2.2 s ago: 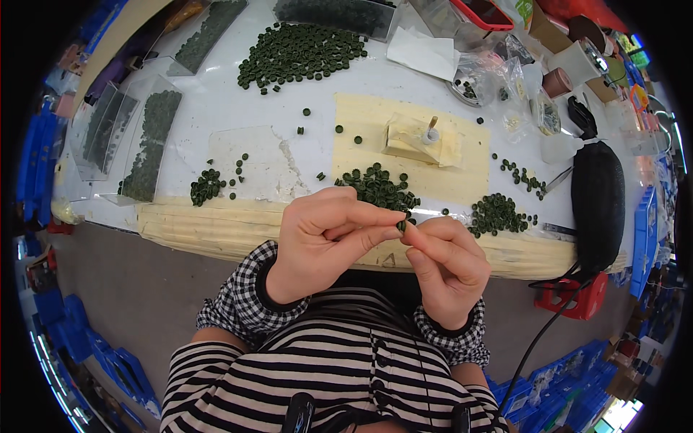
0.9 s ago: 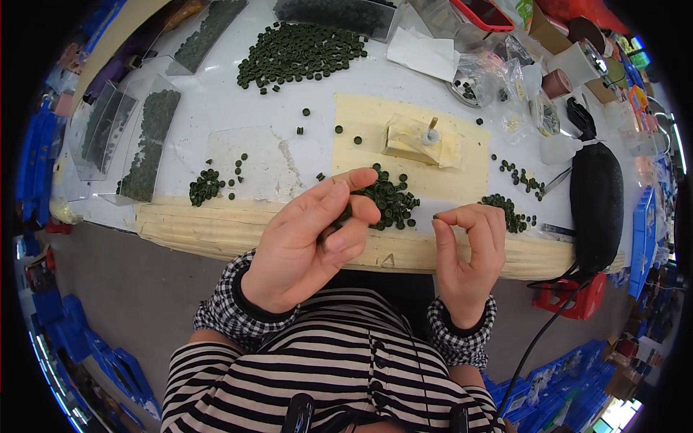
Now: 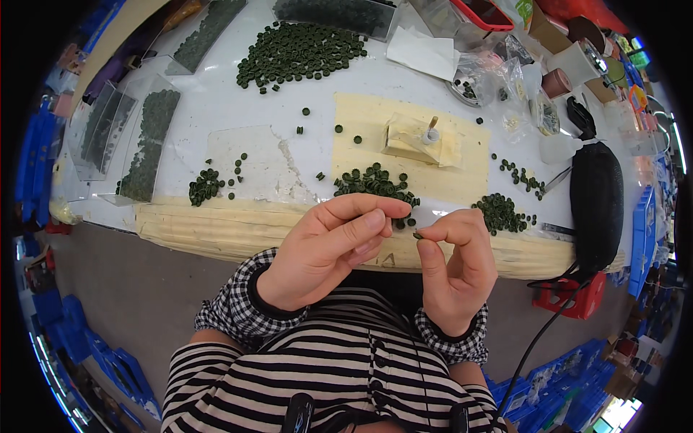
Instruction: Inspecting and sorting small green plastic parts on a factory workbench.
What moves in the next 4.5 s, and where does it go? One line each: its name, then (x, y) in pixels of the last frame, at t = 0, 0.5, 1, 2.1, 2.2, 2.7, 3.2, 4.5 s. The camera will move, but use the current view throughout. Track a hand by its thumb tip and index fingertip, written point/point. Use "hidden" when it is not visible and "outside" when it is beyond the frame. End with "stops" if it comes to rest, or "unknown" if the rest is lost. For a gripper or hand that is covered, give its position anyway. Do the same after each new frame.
small green plastic insert: (417, 235) (414, 233) (405, 232) (404, 221) (403, 219) (402, 223) (402, 227) hidden
left hand: (375, 212)/(400, 206) (383, 227)/(400, 210) (387, 243)/(399, 224) (388, 233)/(396, 210) (386, 232)/(395, 210) (387, 234)/(392, 213) (386, 235)/(397, 214) (289, 156)/(311, 136)
right hand: (415, 239)/(425, 233) (411, 237)/(422, 232) (402, 240)/(415, 233) (405, 245)/(411, 223) (405, 245)/(410, 221) (404, 248)/(407, 223) (401, 249)/(404, 224) (467, 217)/(473, 209)

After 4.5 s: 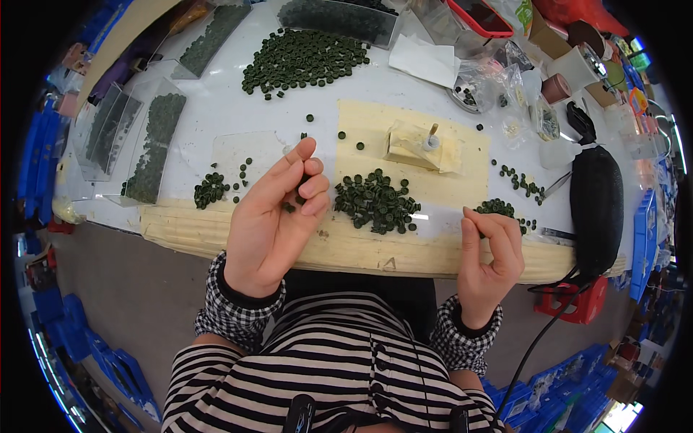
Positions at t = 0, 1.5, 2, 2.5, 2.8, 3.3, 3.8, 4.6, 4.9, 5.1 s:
small green plastic insert: hidden (414, 232) (410, 228) (407, 225) (403, 227) (406, 234) (404, 229) (397, 234) stops
left hand: (293, 161)/(315, 142) (375, 209)/(399, 210) (383, 229)/(402, 216) (388, 231)/(404, 216) (391, 236)/(403, 214) (394, 239)/(392, 230) (387, 244)/(393, 225) (382, 242)/(392, 225) stops
right hand: (467, 222)/(472, 214) (412, 241)/(422, 227) (406, 237)/(419, 226) (406, 234)/(417, 225) (407, 238)/(416, 227) (407, 261)/(412, 237) (404, 256)/(407, 234) (402, 257)/(401, 235) stops

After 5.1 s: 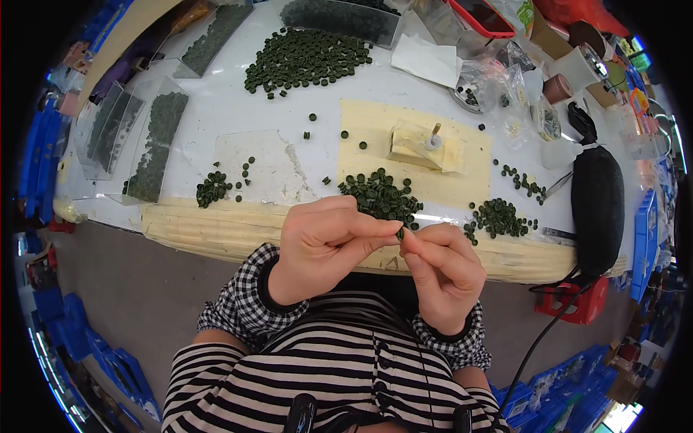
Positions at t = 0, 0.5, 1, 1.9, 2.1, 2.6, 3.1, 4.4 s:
small green plastic insert: hidden hidden hidden (414, 243) (422, 248) (401, 247) (415, 233) (403, 227)
small green plastic cap: hidden hidden hidden (381, 224) (384, 224) (394, 223) (400, 232) (399, 227)
left hand: (385, 239)/(397, 224) (362, 209)/(368, 193) (322, 178)/(356, 172) (369, 219)/(394, 209) (379, 221)/(396, 212) (382, 229)/(399, 214) (393, 247)/(405, 220) (390, 241)/(395, 219)
right hand: (404, 255)/(404, 233) (475, 211)/(479, 203) (464, 217)/(470, 216) (411, 251)/(421, 240) (415, 251)/(427, 245) (402, 246)/(409, 242) (409, 240)/(420, 234) (406, 252)/(407, 230)

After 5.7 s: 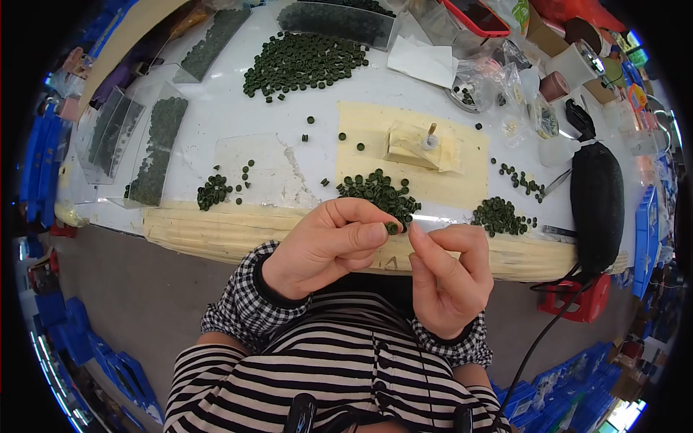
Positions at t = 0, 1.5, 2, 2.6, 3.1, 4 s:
left hand: (376, 228)/(395, 223) (380, 236)/(386, 216) (383, 236)/(389, 215) (384, 236)/(388, 217) (384, 237)/(389, 220) (345, 187)/(358, 174)
right hand: (409, 254)/(411, 228) (400, 248)/(397, 224) (403, 249)/(401, 222) (402, 249)/(399, 226) (400, 251)/(396, 231) (511, 231)/(520, 215)

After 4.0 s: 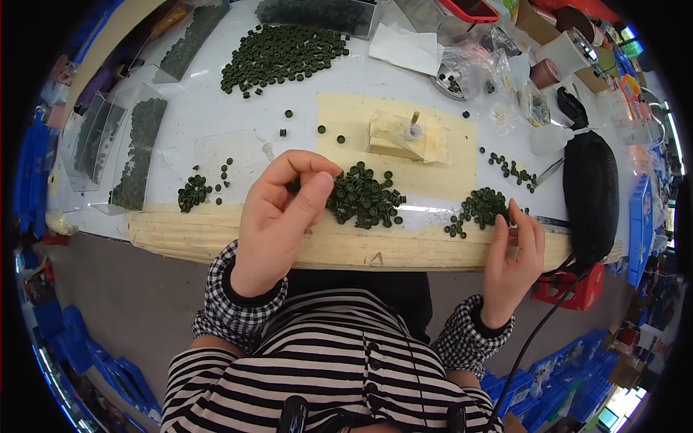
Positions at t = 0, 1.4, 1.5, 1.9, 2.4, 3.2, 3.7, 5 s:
small green plastic insert: hidden (417, 229) (409, 232) (398, 232) (398, 240) (380, 240) (377, 230) (379, 226)
left hand: (324, 183)/(337, 169) (349, 202)/(377, 208) (353, 213)/(380, 209) (363, 226)/(378, 210) (366, 250)/(365, 229) (374, 255)/(370, 236) (368, 250)/(362, 237) (369, 236)/(374, 215)
right hand: (502, 222)/(511, 206) (416, 234)/(426, 228) (410, 237)/(417, 228) (398, 242)/(405, 228) (396, 248)/(405, 236) (385, 248)/(391, 235) (390, 252)/(387, 232) (394, 249)/(386, 227)

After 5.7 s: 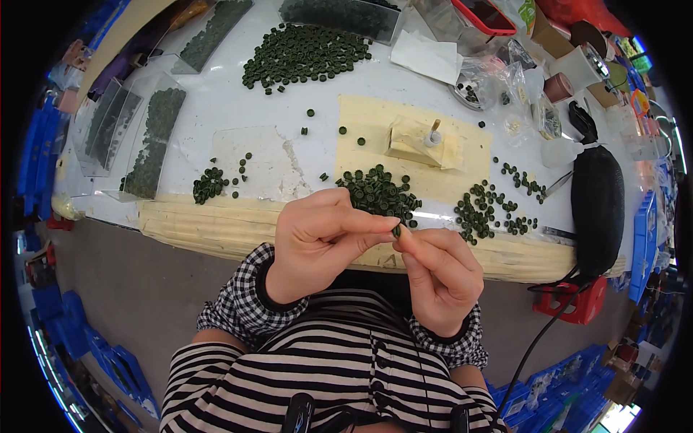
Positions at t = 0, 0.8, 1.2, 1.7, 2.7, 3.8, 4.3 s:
small green plastic insert: hidden hidden hidden (424, 238) (422, 236) (407, 232) (407, 228)
left hand: (381, 240)/(394, 218) (363, 204)/(367, 187) (318, 175)/(339, 160) (346, 194)/(366, 211) (375, 220)/(397, 204) (386, 245)/(402, 235) (389, 240)/(397, 222)
right hand: (405, 249)/(402, 229) (465, 215)/(470, 210) (457, 214)/(464, 212) (421, 242)/(433, 236) (424, 241)/(425, 233) (408, 237)/(413, 233) (407, 243)/(413, 228)

